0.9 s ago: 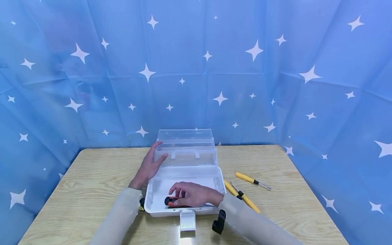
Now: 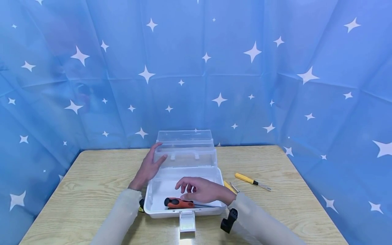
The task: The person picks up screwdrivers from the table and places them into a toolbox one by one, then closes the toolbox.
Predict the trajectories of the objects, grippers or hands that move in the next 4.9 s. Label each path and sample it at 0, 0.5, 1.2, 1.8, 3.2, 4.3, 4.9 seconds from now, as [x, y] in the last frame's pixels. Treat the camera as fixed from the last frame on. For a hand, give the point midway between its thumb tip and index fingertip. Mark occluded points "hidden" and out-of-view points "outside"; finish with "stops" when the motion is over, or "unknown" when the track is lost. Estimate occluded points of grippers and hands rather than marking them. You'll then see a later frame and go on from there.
right hand: [183, 194] [189, 190] [211, 174] [234, 163] [249, 170] [248, 178] [250, 171]

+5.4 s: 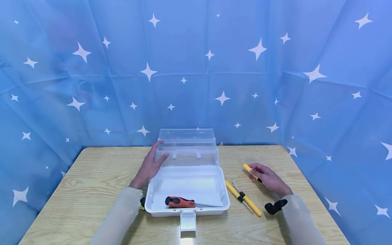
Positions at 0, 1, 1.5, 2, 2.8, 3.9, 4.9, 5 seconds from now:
small yellow screwdriver: [254, 174] [253, 171] [249, 167] [245, 164] [240, 156] [230, 150] [215, 141] [214, 141]
right hand: [254, 169] [253, 166] [250, 162] [245, 159] [240, 151] [230, 146] [215, 138] [213, 137]

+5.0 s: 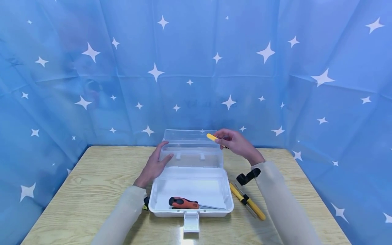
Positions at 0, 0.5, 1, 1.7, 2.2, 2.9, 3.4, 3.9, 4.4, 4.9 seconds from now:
small yellow screwdriver: [219, 142] [210, 141] [204, 142] [197, 143] [194, 146] [193, 148] stops
right hand: [218, 138] [208, 138] [202, 140] [196, 140] [193, 145] [192, 147] stops

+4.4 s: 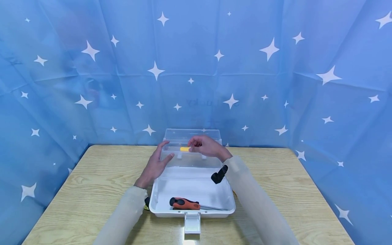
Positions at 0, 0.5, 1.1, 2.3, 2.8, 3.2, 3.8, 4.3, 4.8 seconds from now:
right hand: [193, 149] [193, 149] [193, 149] [195, 147] [198, 144] [202, 141] [214, 140] [228, 147] [242, 157]

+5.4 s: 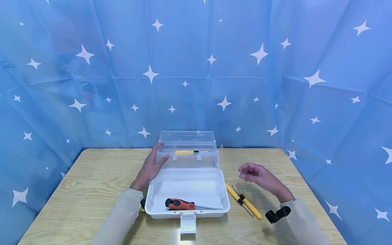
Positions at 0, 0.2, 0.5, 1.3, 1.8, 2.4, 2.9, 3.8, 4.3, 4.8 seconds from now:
small yellow screwdriver: [247, 203] [247, 203] [247, 203] [247, 203] [247, 203] [247, 203] [248, 202] [249, 199] [249, 196] [251, 191]
right hand: [245, 174] [247, 179] [249, 184] [251, 196] [250, 198] [250, 198] [250, 198] [250, 194] [251, 192] [252, 187]

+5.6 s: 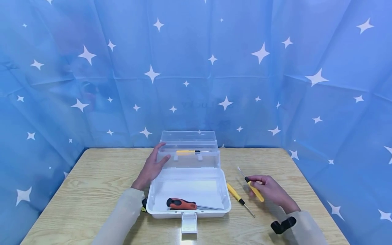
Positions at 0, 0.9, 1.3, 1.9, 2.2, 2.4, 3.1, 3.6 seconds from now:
small yellow screwdriver: [252, 185] [253, 178] [252, 175] [252, 171] [252, 168] [252, 168] [252, 164] [252, 161]
right hand: [254, 181] [256, 173] [253, 172] [253, 168] [253, 166] [254, 164] [254, 161] [254, 158]

